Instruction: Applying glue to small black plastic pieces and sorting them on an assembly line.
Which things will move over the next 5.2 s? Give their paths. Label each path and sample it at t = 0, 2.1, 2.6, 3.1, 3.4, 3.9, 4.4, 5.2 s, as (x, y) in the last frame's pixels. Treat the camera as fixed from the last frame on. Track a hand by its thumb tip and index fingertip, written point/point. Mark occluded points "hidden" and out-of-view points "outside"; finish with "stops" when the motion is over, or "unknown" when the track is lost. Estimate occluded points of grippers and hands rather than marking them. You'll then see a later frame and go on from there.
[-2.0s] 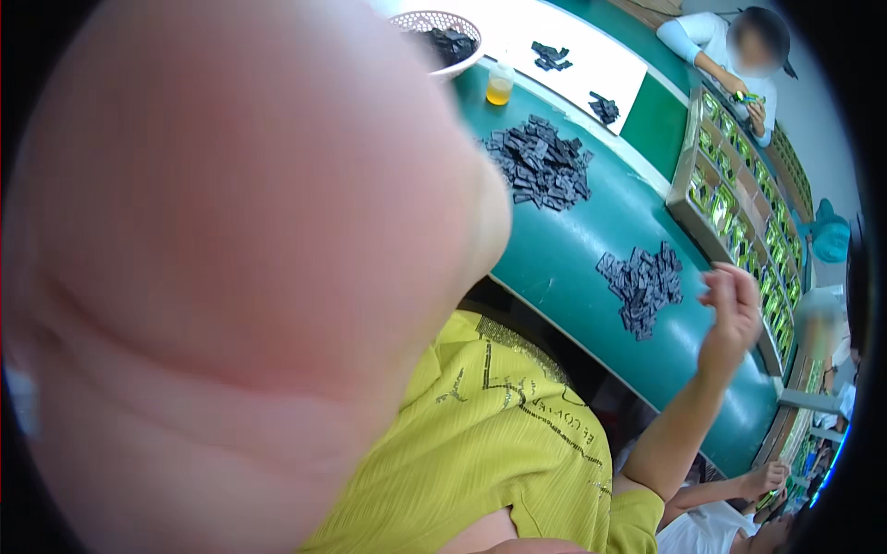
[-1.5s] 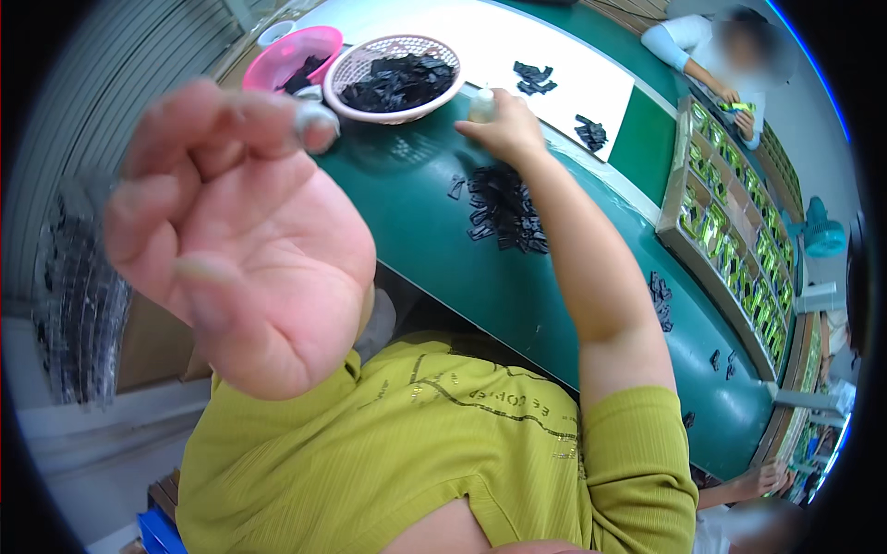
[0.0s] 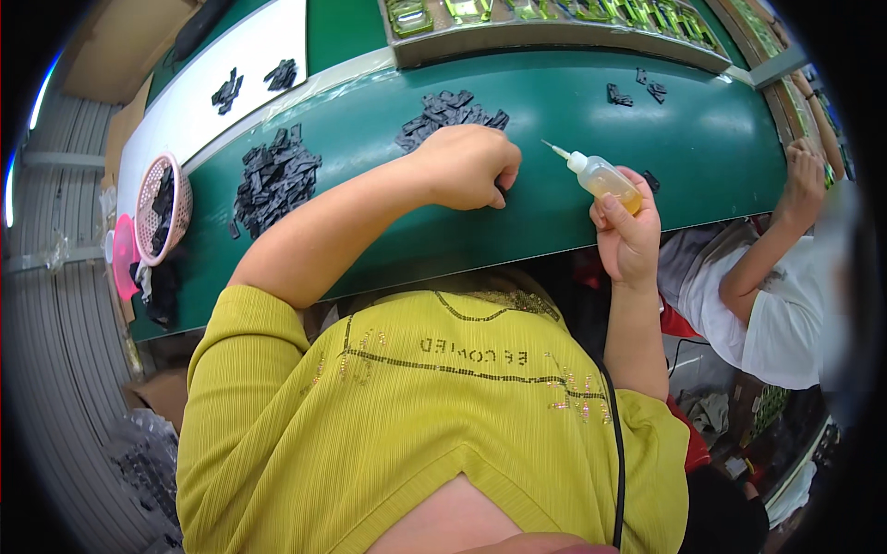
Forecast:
needle-tip glue bottle: (607, 183) (589, 193) (589, 193) (586, 191) (606, 196) (581, 200) (577, 199) (701, 249)
small black plastic piece: (500, 190) (538, 206) (539, 206) (537, 206) (540, 210) (537, 219) (536, 219) (623, 191)
left hand: (493, 199)/(499, 177) (536, 213)/(536, 206) (536, 213)/(536, 206) (537, 213)/(536, 206) (536, 208)/(537, 206) (536, 206)/(538, 205) (536, 206)/(537, 205) (607, 195)/(598, 173)
right hand: (608, 198)/(614, 169) (595, 192)/(600, 188) (594, 193)/(600, 187) (589, 192)/(597, 186) (616, 195)/(621, 187) (586, 204)/(594, 193) (581, 205)/(587, 192) (718, 251)/(700, 226)

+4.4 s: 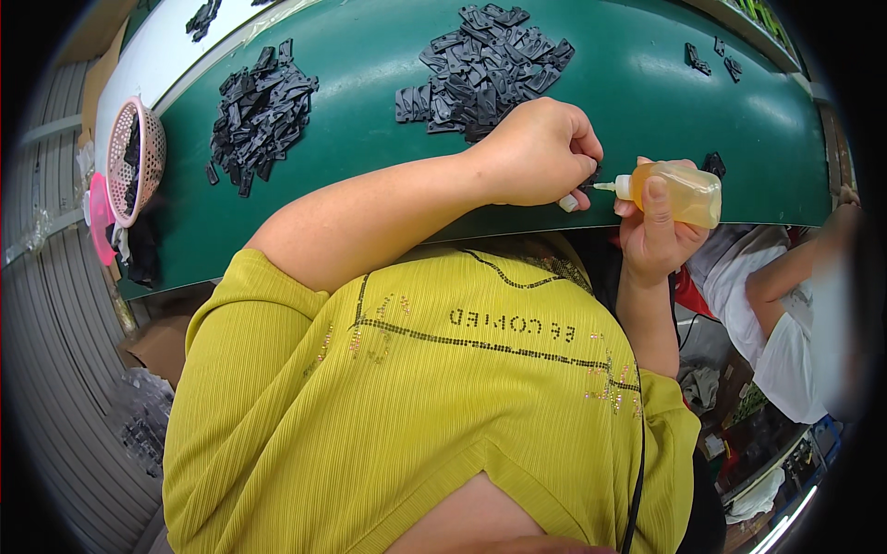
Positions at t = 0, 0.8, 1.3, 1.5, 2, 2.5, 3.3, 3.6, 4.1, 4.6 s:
needle-tip glue bottle: (674, 193) (761, 263) (743, 257) (739, 259) (731, 237) (739, 239) (754, 257) (755, 248) stops
small black plastic piece: (589, 180) (690, 169) (693, 168) (693, 168) (693, 168) (693, 168) (692, 164) (672, 111) (666, 25) hidden
small black plastic piece: hidden hidden (571, 47) (588, 73) (633, 159) (616, 147) stops
left hand: (592, 165)/(590, 162) (673, 169)/(664, 139) (558, 49)/(537, 38) (562, 51)/(542, 39) (616, 137)/(615, 126) (594, 150)/(608, 138) (659, 224)/(682, 184) (661, 185)/(664, 133) (669, 81)/(657, 42) (678, 75)/(691, 53)
right hand: (652, 182)/(662, 168) (771, 269)/(761, 237) (748, 260)/(743, 235) (744, 261)/(738, 237) (738, 240)/(729, 212) (748, 246)/(736, 213) (762, 265)/(751, 233) (763, 257)/(753, 225) (762, 248)/(749, 219) (763, 249)/(750, 219)

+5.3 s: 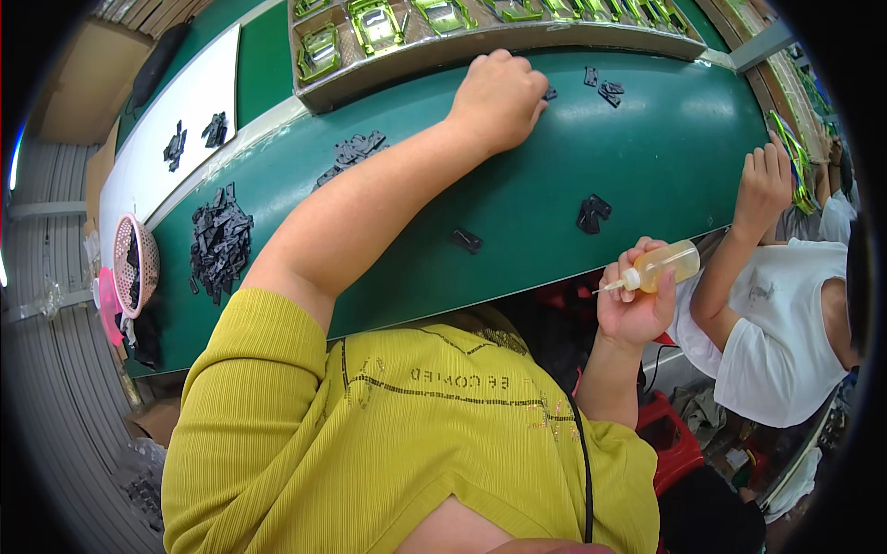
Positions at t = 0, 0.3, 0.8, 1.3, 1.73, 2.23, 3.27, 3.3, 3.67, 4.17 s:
needle-tip glue bottle: (664, 266) (677, 279) (632, 261) (579, 250) (573, 259) (576, 281) (563, 276) (568, 279) (560, 262) (555, 257)
small black plastic piece: (467, 240) (467, 240) (477, 251) (463, 250) (469, 254) stops
left hand: (537, 101)/(530, 93) (493, 146)/(492, 132) (481, 249)/(478, 234) (470, 256)/(479, 238) (473, 259)/(480, 244) (463, 263)/(469, 248) (460, 261)/(466, 248) (462, 262)/(469, 249) stops
right hand: (674, 271)/(654, 244) (691, 285)/(667, 254) (648, 262)/(616, 236) (573, 246)/(580, 217) (552, 256)/(572, 226) (566, 290)/(574, 249) (544, 274)/(563, 246) (548, 274)/(568, 247) (531, 255)/(557, 230) (530, 250)/(554, 226)

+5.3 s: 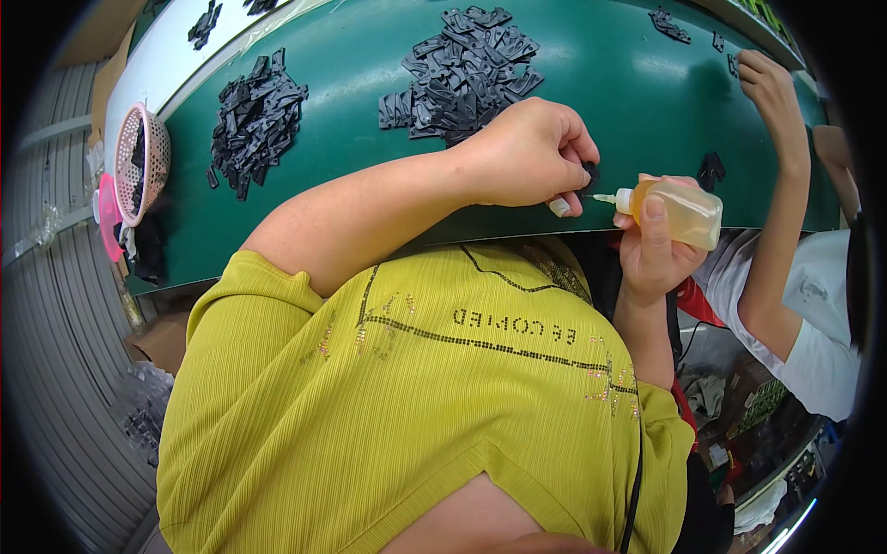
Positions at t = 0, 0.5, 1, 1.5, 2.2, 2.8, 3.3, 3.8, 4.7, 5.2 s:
needle-tip glue bottle: (674, 212) (749, 250) (726, 235) (718, 210) (691, 208) (686, 204) (685, 214) (681, 212) (747, 283) (745, 264)
small black plastic piece: hidden hidden hidden (587, 160) (589, 179) (587, 183) (590, 185) hidden hidden (674, 155)
right hand: (653, 203)/(672, 183) (751, 256)/(744, 221) (724, 236)/(725, 201) (712, 207)/(714, 177) (673, 189)/(680, 180) (667, 185)/(681, 176) (667, 201)/(681, 185) (656, 200)/(672, 181) (713, 218)/(731, 162) (740, 268)/(736, 221)

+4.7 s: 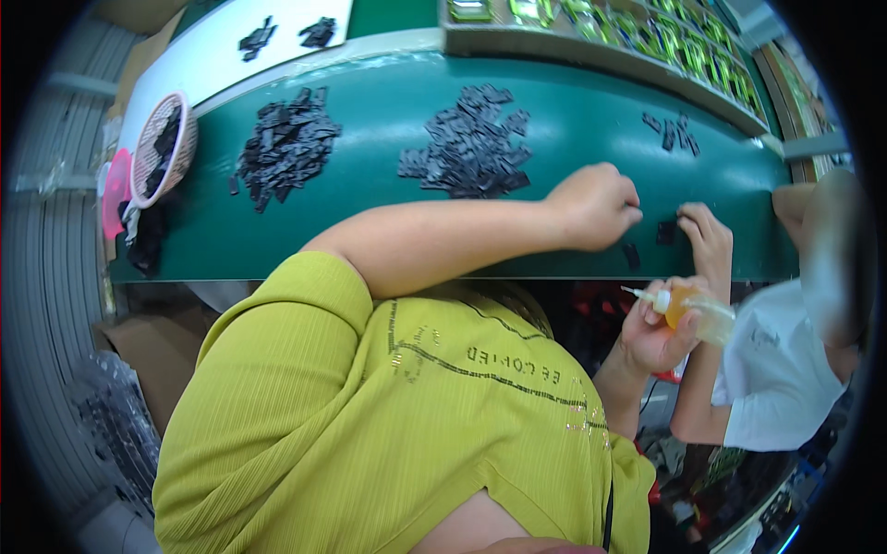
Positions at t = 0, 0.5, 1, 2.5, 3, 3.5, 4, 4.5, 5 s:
needle-tip glue bottle: (696, 313) (691, 293) (665, 269) (646, 247) (649, 244) (637, 241) (668, 258) (671, 273) (651, 253)
small black plastic piece: hidden (525, 109) (579, 174) (559, 223) (559, 220) (552, 217) (574, 213) stops
left hand: (627, 216)/(625, 204) (519, 114)/(500, 108) (584, 188)/(572, 178) (563, 223)/(569, 209) (562, 219)/(570, 208) (550, 218)/(558, 206) (568, 218)/(574, 207) stops
right hand: (664, 262)/(681, 217) (686, 296)/(682, 260) (658, 268)/(664, 249) (642, 250)/(645, 231) (647, 247)/(648, 227) (632, 244)/(639, 213) (672, 260)/(664, 224) (666, 268)/(666, 244) (636, 241)/(654, 227)

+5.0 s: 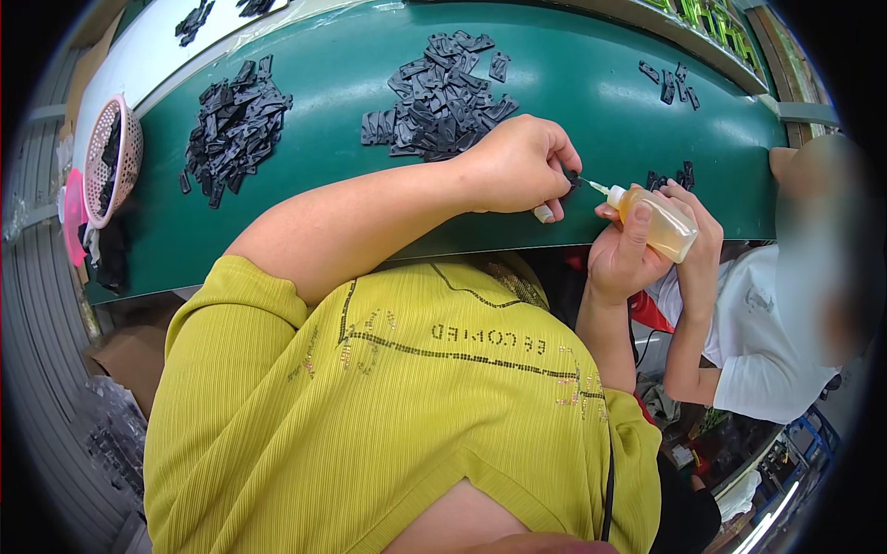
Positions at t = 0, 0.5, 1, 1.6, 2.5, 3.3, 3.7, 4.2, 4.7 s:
needle-tip glue bottle: (656, 222) (654, 220) (664, 229) (650, 228) (666, 215) (691, 236) (711, 252) (704, 246) (696, 231)
small black plastic piece: (571, 177) (572, 180) (572, 181) (570, 181) (567, 181) (586, 171) (659, 169) (651, 194) (651, 194)
right hand: (640, 208)/(658, 193) (637, 205)/(654, 191) (656, 214)/(663, 198) (635, 215)/(646, 203) (666, 215)/(668, 197) (701, 233)/(687, 213) (724, 252)/(712, 232) (715, 248)/(701, 221) (709, 231)/(695, 201)

